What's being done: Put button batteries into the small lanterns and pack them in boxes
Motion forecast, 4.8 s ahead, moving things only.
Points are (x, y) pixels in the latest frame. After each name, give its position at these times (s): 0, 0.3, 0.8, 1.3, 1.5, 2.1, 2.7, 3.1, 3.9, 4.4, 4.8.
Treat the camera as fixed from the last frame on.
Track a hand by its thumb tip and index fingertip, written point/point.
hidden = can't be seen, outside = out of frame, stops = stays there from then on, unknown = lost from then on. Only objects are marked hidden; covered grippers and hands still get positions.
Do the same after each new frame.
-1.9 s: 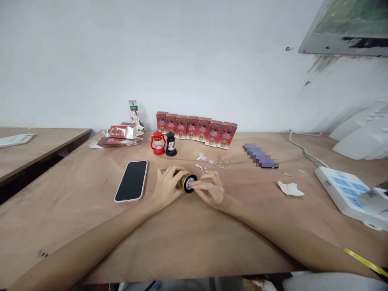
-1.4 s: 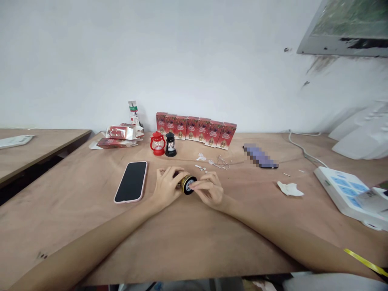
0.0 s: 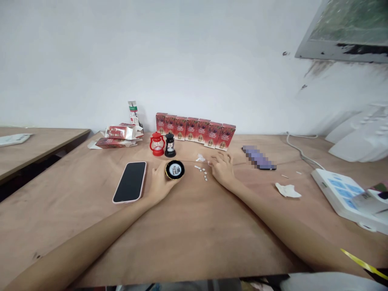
small gold lantern: (174, 170) (174, 170) (175, 171) (181, 178) (183, 180) (185, 183) (185, 183) (184, 183) (184, 185) (180, 179) (180, 180)
white battery cover: hidden (208, 161) (197, 168) (195, 176) (192, 179) (188, 183) (188, 184) (187, 184) (185, 188) stops
left hand: (181, 174)/(175, 165) (181, 174)/(175, 165) (180, 176)/(176, 167) (181, 181)/(181, 171) (182, 183)/(184, 173) (183, 184)/(185, 175) (184, 185)/(186, 175) (184, 184)/(185, 175) (182, 181)/(186, 177) (177, 178)/(181, 163) (175, 177)/(181, 165)
right hand: (212, 163)/(208, 164) (209, 161)/(207, 163) (200, 172)/(198, 173) (199, 177)/(195, 180) (198, 181)/(191, 183) (196, 185)/(191, 187) (194, 184)/(193, 185) (193, 183)/(193, 186) (185, 184)/(187, 181) (189, 190)/(183, 191) (190, 190)/(184, 191)

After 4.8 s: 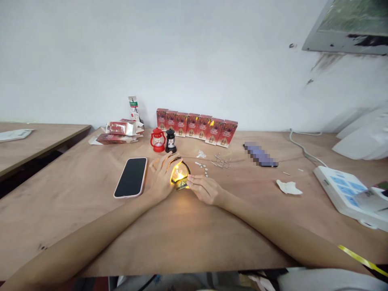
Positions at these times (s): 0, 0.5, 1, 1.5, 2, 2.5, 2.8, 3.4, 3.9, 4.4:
white battery cover: (185, 185) (185, 185) (180, 173) (181, 170) (181, 170) (181, 171) (183, 173) (187, 179) stops
small white plastic tab: (198, 163) (198, 163) (198, 163) (198, 165) (197, 166) (198, 163) (194, 165) (188, 184) stops
left hand: (175, 173)/(182, 161) (176, 173)/(180, 161) (181, 177)/(178, 161) (183, 177)/(177, 166) (183, 177)/(177, 166) (183, 177)/(177, 166) (180, 179)/(178, 168) (181, 182)/(182, 171) stops
right hand: (190, 186)/(184, 186) (196, 180)/(192, 173) (201, 163)/(197, 163) (197, 167)/(195, 167) (198, 168)/(195, 168) (199, 166)/(195, 165) (202, 171)/(193, 166) (192, 189)/(188, 194) (193, 187)/(190, 193) (193, 187)/(191, 192)

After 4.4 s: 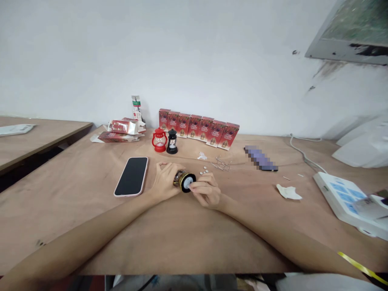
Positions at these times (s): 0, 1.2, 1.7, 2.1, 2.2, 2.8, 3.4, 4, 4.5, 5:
small gold lantern: (184, 181) (183, 182) (183, 180) (182, 179) (179, 175) (176, 168) stops
white battery cover: (188, 182) (187, 185) (187, 183) (185, 179) (181, 174) (176, 168) stops
left hand: (181, 181)/(183, 173) (180, 181)/(183, 175) (179, 180)/(182, 173) (180, 180)/(181, 170) (181, 178)/(179, 167) stops
right hand: (194, 188)/(192, 193) (191, 188)/(193, 189) (192, 188)/(189, 191) (201, 178)/(202, 171) (205, 165)/(209, 159) (213, 159)/(219, 152) (211, 160)/(215, 153) (227, 150)/(225, 152) (227, 150)/(224, 154) (225, 153)/(222, 153)

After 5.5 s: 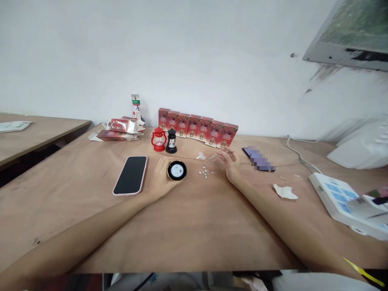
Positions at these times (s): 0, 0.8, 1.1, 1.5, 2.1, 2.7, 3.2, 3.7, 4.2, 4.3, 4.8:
small gold lantern: (176, 170) (177, 170) (177, 170) (177, 170) (173, 164) (167, 159) (167, 160) (176, 166) (181, 168) stops
thin wire lantern handle: (213, 159) (211, 159) (210, 160) (207, 162) (201, 168) hidden hidden (194, 173) stops
left hand: (182, 175)/(178, 165) (182, 175)/(178, 165) (182, 175)/(178, 165) (182, 175)/(178, 165) (173, 159)/(163, 157) (163, 152)/(159, 154) (162, 154)/(161, 155) (172, 156)/(171, 158) (177, 160)/(175, 162) (177, 160)/(176, 160) (177, 160)/(178, 159)
right hand: (222, 153)/(225, 150) (214, 156)/(220, 152) (216, 156)/(224, 150) (207, 161)/(215, 152) (199, 174)/(201, 158) (189, 185)/(186, 179) (195, 212)/(181, 179) (192, 183)/(193, 167) (191, 181)/(195, 167) (191, 181)/(195, 167) (193, 180)/(198, 166)

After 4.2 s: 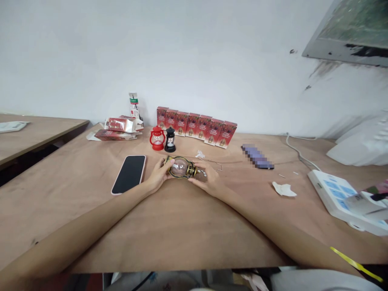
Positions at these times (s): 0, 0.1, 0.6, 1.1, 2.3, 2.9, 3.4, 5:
small gold lantern: (180, 167) (180, 167) (180, 167) (180, 167) (178, 165) (179, 166) (178, 165) (191, 167)
left hand: (176, 159)/(174, 160) (175, 158)/(175, 159) (176, 158)/(177, 158) (175, 158)/(177, 159) (173, 157)/(177, 158) (174, 157)/(177, 158) (171, 157)/(173, 157) (191, 179)/(184, 169)

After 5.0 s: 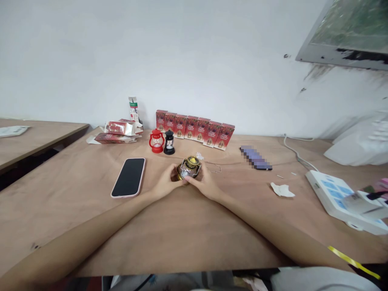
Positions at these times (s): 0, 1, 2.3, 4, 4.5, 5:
red cardboard lantern box: (120, 128) (121, 126) (169, 177) (157, 178) (156, 181) (153, 182)
thin wire lantern handle: (190, 171) (193, 162) hidden hidden hidden hidden
left hand: (190, 181)/(183, 171) (133, 137)/(134, 125) (142, 156)/(144, 159) (164, 196)/(172, 205) (165, 201)/(170, 190) (168, 204)/(168, 191)
right hand: (185, 177)/(190, 161) (194, 177)/(198, 163) (187, 199)/(192, 207) (185, 186)/(189, 193) (183, 193)/(181, 194) (179, 202)/(177, 202)

